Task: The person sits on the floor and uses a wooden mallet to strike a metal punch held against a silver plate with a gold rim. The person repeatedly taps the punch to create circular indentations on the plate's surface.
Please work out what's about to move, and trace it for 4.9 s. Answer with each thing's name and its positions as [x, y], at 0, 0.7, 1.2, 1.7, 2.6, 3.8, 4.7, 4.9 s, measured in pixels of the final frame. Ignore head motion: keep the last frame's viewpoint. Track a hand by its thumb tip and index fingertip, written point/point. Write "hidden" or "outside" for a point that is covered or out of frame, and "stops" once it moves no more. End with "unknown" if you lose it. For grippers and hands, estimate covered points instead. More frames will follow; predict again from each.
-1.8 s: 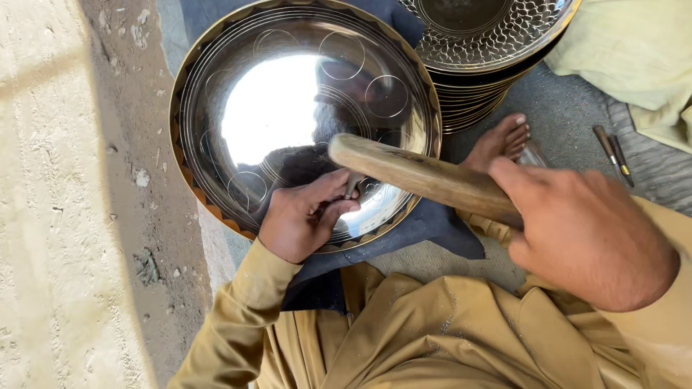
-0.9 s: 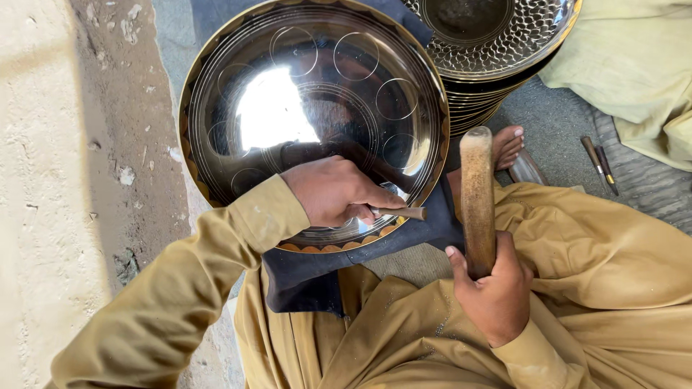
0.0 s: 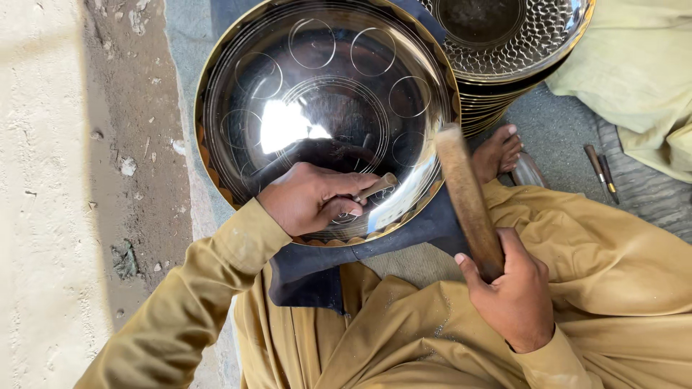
wooden mallet: [472, 211] [462, 119] [474, 158] [473, 159] [483, 157] [459, 146] [446, 173] [447, 182]
metal punch: [374, 189] [259, 230] [263, 268] [330, 176] [390, 160] [340, 168] [375, 171] [380, 181]
gold-rimmed silver plate with engraved circles: [328, 119] [336, 133] [347, 150] [339, 143] [329, 121] stops
left hand: [357, 211]/[379, 175] [290, 253]/[274, 224] [291, 280]/[268, 253] [344, 211]/[332, 166] [376, 177]/[393, 145] [352, 192]/[340, 158] [368, 202]/[378, 159] [370, 210]/[387, 169]
right hand: [462, 256]/[486, 247] [452, 185]/[476, 138] [440, 204]/[469, 178] [437, 206]/[457, 188] [501, 220]/[510, 178] [507, 174]/[486, 122] [483, 216]/[482, 179] [474, 231]/[477, 185]

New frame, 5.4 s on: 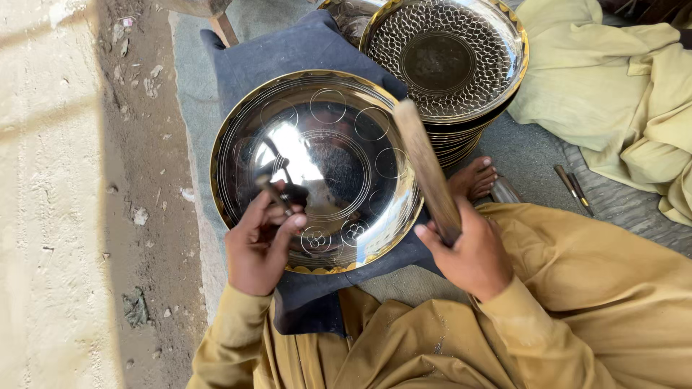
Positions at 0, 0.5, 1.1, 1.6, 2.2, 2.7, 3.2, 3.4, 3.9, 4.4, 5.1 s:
wooden mallet: [430, 178] [443, 135] [425, 201] [440, 195] [408, 190] [415, 178] [409, 205] [404, 187] [420, 181] [473, 192] [469, 223]
metal punch: [279, 198] [345, 193] [366, 198] [321, 195] [326, 208] [340, 208] [356, 214] [337, 208] [313, 178] [379, 196] [390, 205]
left hand: [305, 221]/[290, 184] [348, 217]/[350, 179] [351, 218]/[365, 189] [334, 216]/[329, 180] [333, 227]/[325, 195] [342, 234]/[344, 196] [349, 240]/[362, 206] [334, 228]/[338, 199] [325, 209]/[317, 170] [356, 209]/[383, 185] [352, 216]/[393, 197]
right hand: [422, 231]/[437, 211] [428, 193]/[451, 153] [458, 245]/[457, 208] [452, 242]/[460, 204] [448, 203]/[429, 170] [450, 236]/[445, 201] [433, 256]/[437, 218] [427, 235]/[436, 198] [402, 234]/[420, 212] [468, 248]/[485, 211] [453, 264]/[467, 238]

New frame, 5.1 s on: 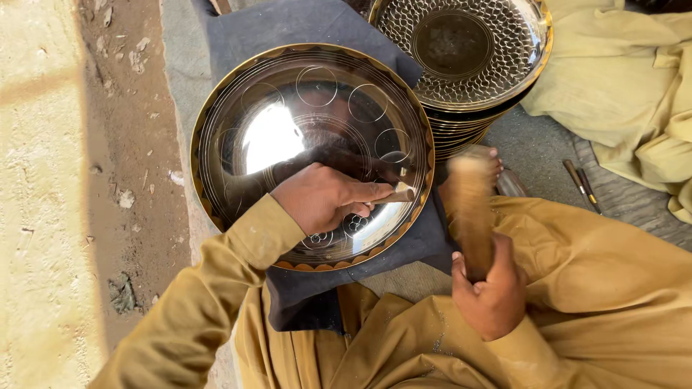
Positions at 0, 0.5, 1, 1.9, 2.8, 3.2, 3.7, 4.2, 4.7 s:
wooden mallet: [474, 218] [421, 158] [440, 159] [459, 251] [425, 168] [418, 173] [456, 182] [458, 236] [432, 201]
metal punch: [390, 198] [352, 174] [368, 180] [402, 238] [354, 189] [311, 200] [372, 190] [392, 218] [368, 194]
left hand: [350, 207]/[394, 189] [352, 196]/[352, 164] [365, 206]/[370, 166] [370, 235]/[407, 234] [343, 206]/[352, 173] [334, 203]/[318, 191] [363, 211]/[375, 177] [353, 220]/[395, 210] [343, 214]/[365, 184]
right hand: [454, 261]/[471, 234] [478, 219]/[470, 162] [485, 224]/[487, 171] [431, 266]/[457, 251] [475, 236]/[471, 183] [459, 191]/[436, 144] [486, 246]/[494, 197] [442, 267]/[461, 239] [472, 249]/[474, 211]

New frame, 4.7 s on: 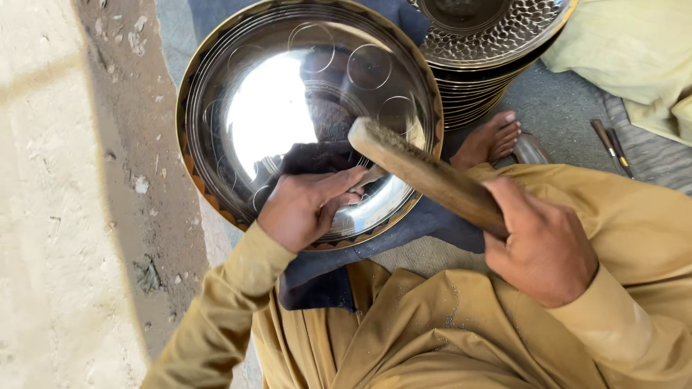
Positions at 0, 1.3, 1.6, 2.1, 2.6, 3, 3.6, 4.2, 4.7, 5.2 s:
wooden mallet: [438, 182] [454, 181] [438, 208] [428, 142] [400, 142] [421, 144] [451, 214] [421, 187] [374, 149] [436, 146]
metal punch: [368, 178] [356, 179] [382, 186] [346, 176] [307, 186] [332, 180] [379, 198] [361, 185] [308, 193] [345, 184]
left hand: [343, 201]/[363, 168] [360, 196]/[359, 157] [346, 202]/[385, 176] [348, 200]/[351, 163] [334, 200]/[311, 177] [349, 203]/[335, 164] [356, 213]/[386, 185] [342, 209]/[363, 175] [337, 208]/[316, 185] [354, 211]/[349, 167]
right hand: [483, 232]/[484, 191] [513, 222]/[497, 165] [469, 259]/[484, 217] [476, 221]/[476, 177] [432, 149]/[409, 109] [489, 180]/[474, 137] [474, 273]/[488, 225] [471, 232]/[474, 189] [428, 151]/[402, 124] [498, 195]/[482, 141]

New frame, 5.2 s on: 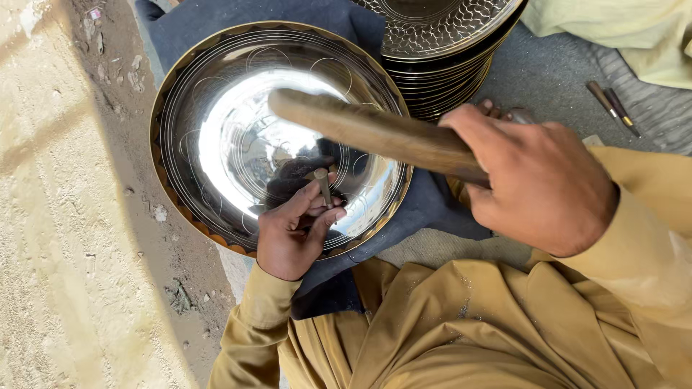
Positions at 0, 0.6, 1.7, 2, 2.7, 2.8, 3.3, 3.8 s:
wooden mallet: [400, 140] [444, 205] [395, 175] [293, 126] [397, 161] [416, 157] [466, 187] [453, 227]
metal punch: [324, 189] [362, 208] [335, 193] [290, 200] [338, 189] [339, 188] [350, 204] [367, 220]
left hand: [338, 214]/[326, 172] [345, 224]/[373, 195] [326, 217]/[331, 180] [317, 214]/[301, 192] [337, 219]/[336, 174] [335, 217]/[338, 172] [342, 230]/[358, 193] [346, 234]/[374, 208]
right hand: [472, 182]/[445, 128] [463, 258]/[465, 216] [448, 198]/[430, 154] [386, 155]/[345, 124] [450, 189]/[438, 147] [465, 208]/[453, 157] [465, 237]/[484, 213] [459, 264]/[467, 235]

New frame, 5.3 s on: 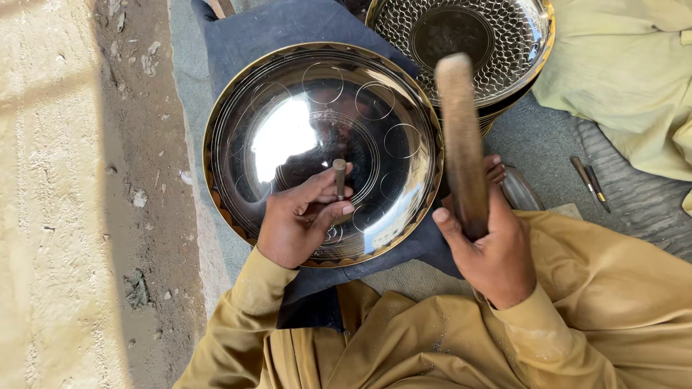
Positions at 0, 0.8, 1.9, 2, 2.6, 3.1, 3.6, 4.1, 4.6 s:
wooden mallet: [466, 162] [467, 159] [482, 174] [481, 181] [466, 210] [467, 201] [392, 141] [461, 132] [434, 101]
metal punch: [339, 180] [376, 178] [374, 176] [384, 179] [407, 186] [398, 188] [332, 184] [306, 196] [331, 171]
left hand: [350, 208]/[346, 161] [372, 202]/[376, 164] [371, 202]/[378, 161] [375, 204]/[387, 164] [378, 202]/[407, 178] [363, 198]/[396, 173] [351, 193]/[342, 181] [333, 198]/[312, 190] [350, 199]/[330, 152]
right hand: [436, 218]/[461, 189] [493, 220]/[512, 175] [503, 234]/[523, 199] [502, 238]/[521, 203] [490, 256]/[505, 224] [478, 250]/[492, 221] [478, 187]/[466, 145] [391, 152]/[398, 132] [450, 172]/[462, 143]

